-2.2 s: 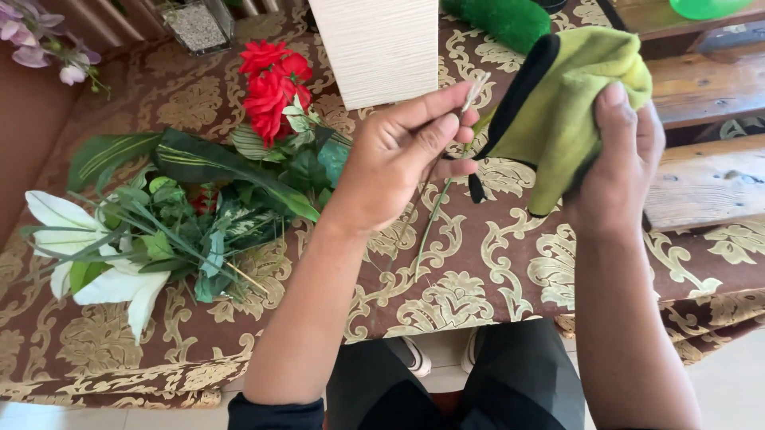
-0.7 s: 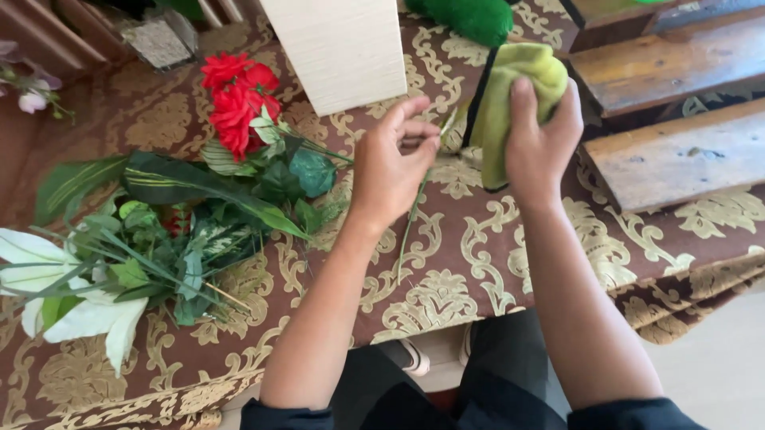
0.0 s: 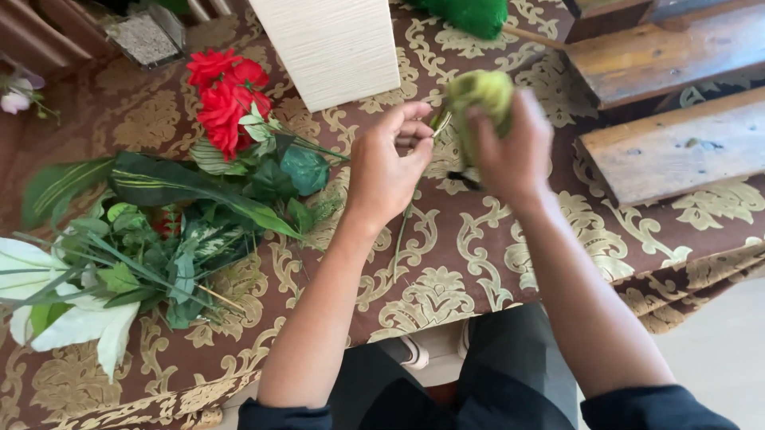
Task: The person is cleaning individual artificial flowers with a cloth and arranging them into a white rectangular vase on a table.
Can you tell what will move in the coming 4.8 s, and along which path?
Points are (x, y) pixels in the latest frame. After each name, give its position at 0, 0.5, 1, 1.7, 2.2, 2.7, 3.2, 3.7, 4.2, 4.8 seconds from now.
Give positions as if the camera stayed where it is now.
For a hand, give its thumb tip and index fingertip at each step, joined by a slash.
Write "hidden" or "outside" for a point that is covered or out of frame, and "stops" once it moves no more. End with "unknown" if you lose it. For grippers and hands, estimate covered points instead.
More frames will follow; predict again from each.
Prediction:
yellow-green cloth with black trim: (477, 110) (527, 141) stops
green artificial stem with olive leaves: (408, 213) (408, 213) (428, 166) (463, 99) (447, 163) (436, 180) (435, 180) (444, 152) (456, 129) (481, 135)
thin wire stem with white tip: (424, 143) (495, 118) (574, 90) (638, 72) (651, 143) (601, 242) (632, 350) (575, 214) (627, 78) (597, 113)
left hand: (429, 144)/(430, 110) (516, 14)/(523, 12) (430, 135)/(424, 145) (448, 119)/(448, 98) (433, 165)/(444, 147) (423, 182)/(435, 164) (428, 176)/(435, 158) (429, 162)/(437, 144) (440, 147)/(455, 136) (464, 156)/(472, 130)
right hand: (481, 111)/(492, 113) (448, 181)/(439, 146) (545, 109)/(545, 115) (724, 64)/(712, 44) (741, 154)/(717, 122) (605, 239)/(647, 246) (562, 339)/(583, 295) (600, 190)/(557, 213) (590, 86)/(620, 73) (514, 126)/(524, 124)

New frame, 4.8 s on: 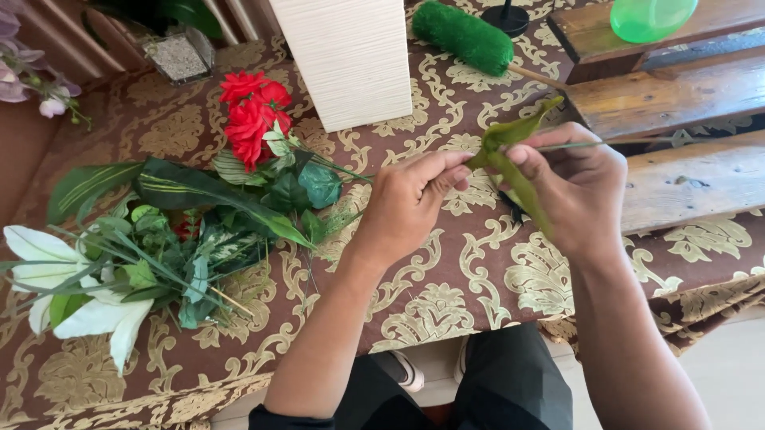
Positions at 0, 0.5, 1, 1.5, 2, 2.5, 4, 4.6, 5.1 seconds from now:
green artificial stem with olive leaves: (478, 159) (469, 152) (467, 152) (472, 149) (473, 151) (457, 124) (327, 149) (338, 170) (332, 131)
thin wire stem with white tip: (580, 145) (581, 132) (587, 121) (558, 115) (535, 124) hidden hidden hidden hidden
left hand: (463, 177)/(471, 154) (447, 177)/(461, 150) (447, 178)/(456, 150) (458, 174)/(464, 148) (458, 176)/(463, 148) (454, 149)/(457, 137) (278, 105)/(301, 90) (289, 127)/(309, 109) (341, 146)/(367, 130)
right hand: (508, 152)/(517, 151) (518, 139)/(522, 130) (553, 123)/(553, 120) (529, 122)/(533, 129) (522, 125)/(523, 135) (601, 81)/(583, 69) (453, 239)/(437, 220) (429, 237)/(429, 238) (434, 244)/(425, 218)

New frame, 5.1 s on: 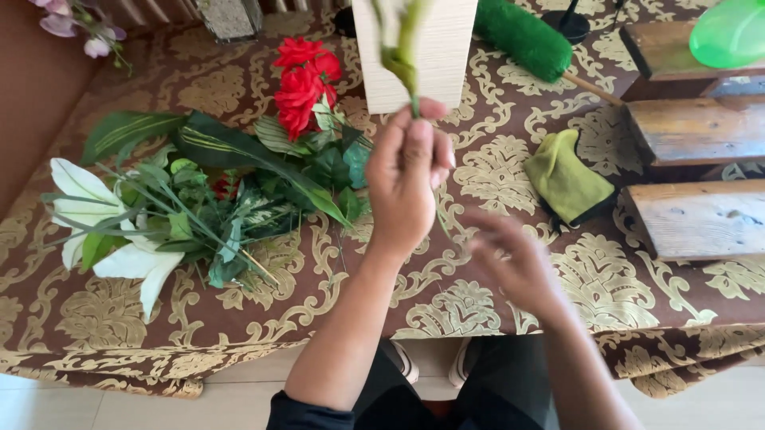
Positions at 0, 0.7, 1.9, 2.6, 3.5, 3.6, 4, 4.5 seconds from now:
green artificial stem with olive leaves: (415, 107) (505, 128) (495, 126) (486, 98) (462, 129) (456, 127) (453, 143) (453, 146)
left hand: (422, 124)/(450, 112) (480, 153)/(502, 133) (478, 144)/(486, 138) (496, 122)/(515, 104) (469, 135)/(497, 131) (465, 134)/(492, 129) (472, 146)/(500, 163) (475, 145)/(499, 161)
right hand: (479, 240)/(474, 213) (590, 84)/(584, 85) (537, 105)/(542, 98) (483, 210)/(471, 202) (477, 204)/(466, 194) (478, 201)/(468, 194) (484, 199)/(463, 212) (483, 198)/(470, 201)

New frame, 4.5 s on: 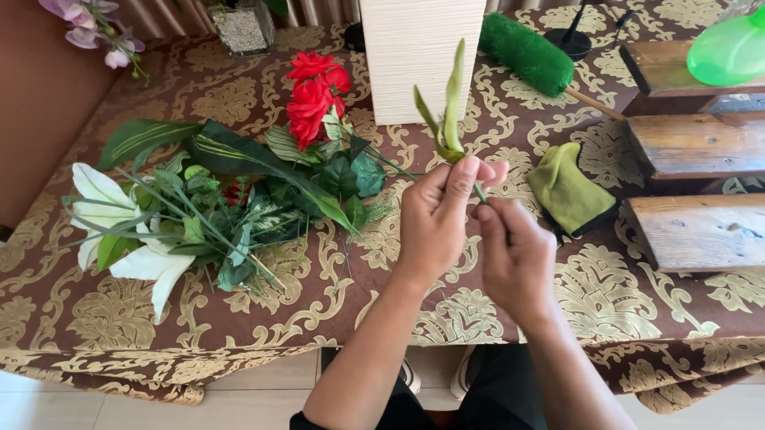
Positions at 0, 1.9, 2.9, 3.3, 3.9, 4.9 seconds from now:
green artificial stem with olive leaves: (457, 158) hidden outside outside outside outside
left hand: (478, 157)/(500, 173) (424, 223)/(435, 211) outside outside outside outside

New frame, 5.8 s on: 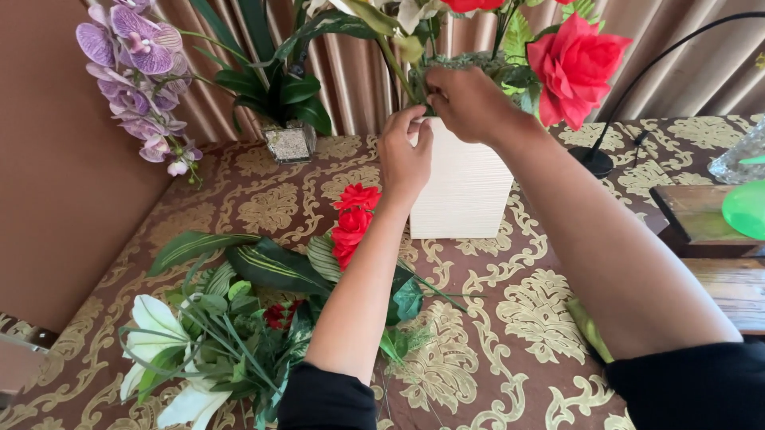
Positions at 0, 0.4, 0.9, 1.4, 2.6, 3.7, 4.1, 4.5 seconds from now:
green artificial stem with olive leaves: (412, 60) (407, 70) (394, 81) (404, 66) (401, 65) (393, 71) (372, 72) (364, 75)
left hand: (426, 122)/(425, 108) (426, 103)/(421, 86) (421, 99)/(419, 96) (417, 91)/(410, 89) (410, 83)/(406, 68) (416, 95)/(404, 72) (391, 80)/(398, 78) (383, 79)/(392, 89)
right hand: (437, 95)/(442, 103) (434, 101)/(432, 102) (429, 111)/(428, 112) (429, 109)/(427, 104) (422, 102)/(416, 92) (419, 94)/(405, 82) (417, 107)/(396, 85) (423, 107)/(405, 89)

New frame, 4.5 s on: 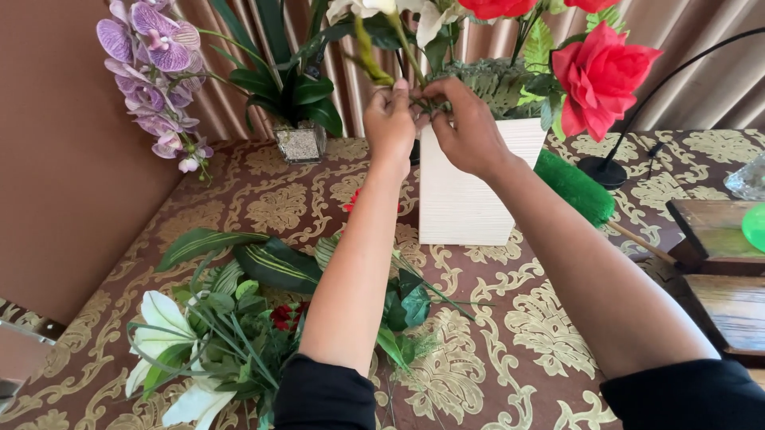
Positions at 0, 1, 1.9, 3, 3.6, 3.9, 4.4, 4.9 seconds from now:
green artificial stem with olive leaves: (382, 78) (394, 72) (389, 76) (392, 79) (399, 67) (402, 64) stops
left hand: (401, 82)/(410, 93) (419, 80)/(417, 89) (410, 76)/(398, 88) (372, 69)/(361, 76) (332, 43)/(341, 26) (334, 51)/(341, 36) (344, 35)/(342, 9) (329, 68)/(333, 61)
right hand: (441, 112)/(423, 93) (435, 93)/(427, 78) (426, 100)/(430, 84) (406, 104)/(407, 82) (407, 100)/(413, 76) (406, 98)/(418, 67) (411, 100)/(420, 73) (418, 104)/(424, 85)

